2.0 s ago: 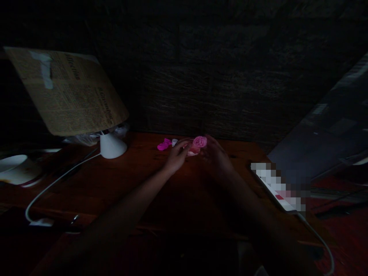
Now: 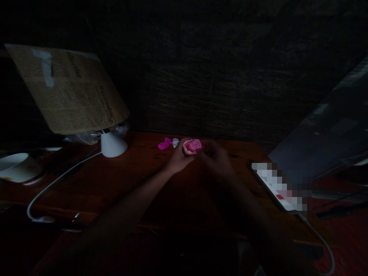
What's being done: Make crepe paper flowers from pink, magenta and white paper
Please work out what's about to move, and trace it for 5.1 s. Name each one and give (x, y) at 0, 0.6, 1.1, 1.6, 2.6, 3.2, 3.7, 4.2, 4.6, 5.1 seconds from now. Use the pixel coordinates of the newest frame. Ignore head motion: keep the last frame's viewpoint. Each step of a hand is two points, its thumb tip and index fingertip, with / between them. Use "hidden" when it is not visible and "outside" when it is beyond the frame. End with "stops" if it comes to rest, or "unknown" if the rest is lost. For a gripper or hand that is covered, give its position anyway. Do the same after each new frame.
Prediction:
pink rose flower: (194, 146) (190, 147) (194, 147) (193, 150) (193, 152) (193, 148) (198, 142) (200, 140) (199, 143) (199, 146)
left hand: (198, 155)/(193, 142) (198, 157)/(190, 138) (198, 158)/(192, 142) (200, 160)/(193, 143) (202, 167)/(195, 147) (200, 162)/(192, 141) (198, 154)/(195, 135) (190, 144)/(191, 138) (192, 145)/(191, 141) (193, 149)/(195, 139)
right hand: (197, 152)/(197, 143) (198, 149)/(200, 139) (195, 153)/(195, 141) (197, 148)/(197, 144) (197, 154)/(194, 147) (195, 158)/(194, 146) (201, 149)/(200, 139) (203, 147)/(203, 137) (201, 150)/(200, 138) (202, 152)/(200, 142)

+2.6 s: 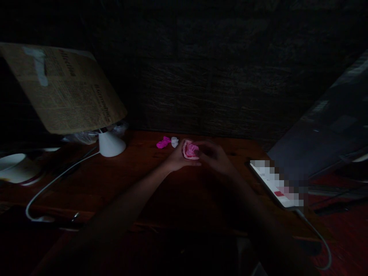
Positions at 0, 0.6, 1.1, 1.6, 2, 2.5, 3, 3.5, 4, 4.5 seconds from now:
pink rose flower: (191, 150) (191, 146) (196, 140) (198, 138) (197, 141) (197, 144) (195, 142) (195, 143) (196, 143) (198, 143)
left hand: (200, 165)/(194, 145) (198, 161)/(191, 139) (197, 152)/(194, 133) (189, 142)/(189, 137) (191, 144)/(190, 140) (192, 147)/(193, 137) (190, 143)/(190, 139) (190, 145)/(191, 137) (191, 147)/(188, 141) (192, 149)/(191, 141)
right hand: (195, 152)/(192, 145) (194, 156)/(193, 144) (199, 147)/(199, 138) (201, 145)/(202, 135) (200, 148)/(199, 136) (200, 150)/(198, 140) (202, 145)/(200, 140) (203, 145)/(201, 142) (201, 149)/(201, 139) (205, 144)/(204, 140)

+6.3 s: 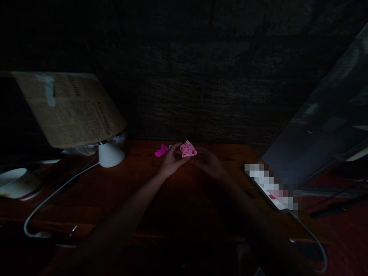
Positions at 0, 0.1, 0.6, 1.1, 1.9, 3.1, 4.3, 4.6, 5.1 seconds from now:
pink rose flower: (187, 150) (189, 149) (192, 148) (189, 150) (190, 151) (194, 157) (202, 156) stops
magenta crepe paper piece: (162, 151) (162, 151) (162, 151) (162, 151) (162, 151) (160, 151) (165, 143) (190, 155) (184, 162)
left hand: (189, 157)/(184, 144) (190, 159)/(186, 145) (186, 153)/(186, 144) (186, 155)/(186, 147) (186, 155)/(185, 149) (178, 157)/(178, 150) (168, 147)/(166, 140) (192, 163)/(191, 152) (194, 172)/(191, 169)
right hand: (193, 160)/(193, 150) (194, 157)/(194, 150) (199, 152)/(197, 148) (198, 153)/(195, 150) (199, 152)/(196, 147) (202, 160)/(202, 147) (205, 157)/(204, 149) (198, 154)/(198, 142) (182, 164)/(182, 159)

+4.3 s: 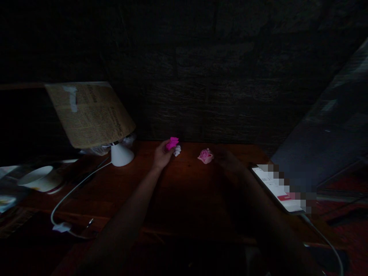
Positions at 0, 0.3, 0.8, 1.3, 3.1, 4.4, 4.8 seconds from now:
magenta crepe paper piece: (172, 143) (196, 155) (190, 161) (189, 161) (207, 169) (182, 164) (184, 156)
left hand: (175, 148)/(173, 140) (197, 163)/(197, 152) (200, 171)/(197, 169) (201, 165)/(188, 171) (212, 177)/(209, 179) (193, 149)/(182, 161) (178, 139)/(187, 147)
right hand: (211, 157)/(210, 149) (204, 154)/(204, 142) (188, 163)/(188, 158) (190, 159)/(188, 154) (214, 141)/(207, 155) (222, 141)/(210, 156) (208, 147)/(202, 160)

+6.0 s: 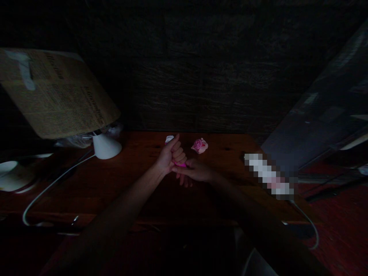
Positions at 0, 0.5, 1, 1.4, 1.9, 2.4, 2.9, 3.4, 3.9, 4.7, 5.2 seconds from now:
magenta crepe paper piece: (180, 163) (178, 160) (179, 149) (179, 165) (179, 163) (177, 158) (177, 164) (177, 159) (174, 156) (179, 158) (178, 156)
left hand: (177, 133)/(170, 153) (172, 129)/(171, 149) (172, 130)/(184, 139) (169, 132)/(167, 148) (180, 134)/(181, 144) (184, 135)/(182, 146) (179, 136)/(170, 151) (177, 131)/(180, 144) (171, 129)/(171, 146) (179, 133)/(175, 147) (175, 132)/(178, 142)
right hand: (170, 169)/(177, 179) (173, 166)/(174, 171) (174, 162)/(179, 169) (175, 161)/(176, 168) (174, 164)/(177, 168) (172, 167)/(175, 173) (172, 175)/(176, 177) (176, 162)/(176, 171) (173, 166)/(176, 170) (173, 169)/(181, 175) (173, 172)/(182, 178)

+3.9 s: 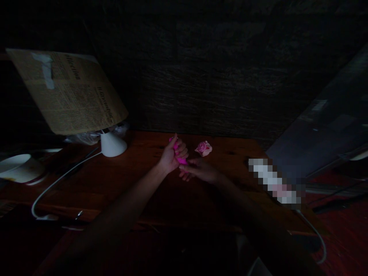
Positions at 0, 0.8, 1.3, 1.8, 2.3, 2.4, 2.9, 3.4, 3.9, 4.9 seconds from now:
magenta crepe paper piece: (179, 157) (184, 160) (183, 158) (183, 165) (185, 163) (183, 162) (188, 153) (190, 151) (190, 154) (193, 151)
left hand: (177, 130)/(177, 147) (185, 135)/(180, 148) (181, 133)/(184, 143) (175, 133)/(172, 148) (182, 131)/(187, 142) (180, 131)/(186, 143) (180, 131)/(187, 136) (186, 137)/(184, 130) (189, 142)/(187, 140) (191, 146)/(190, 139)
right hand: (177, 167)/(180, 171) (178, 170)/(184, 177) (177, 173)/(186, 180) (181, 163)/(179, 167) (181, 164)/(181, 167) (180, 165)/(180, 167) (188, 154)/(184, 160) (190, 149)/(187, 156) (190, 150)/(186, 155) (196, 149)/(193, 154)

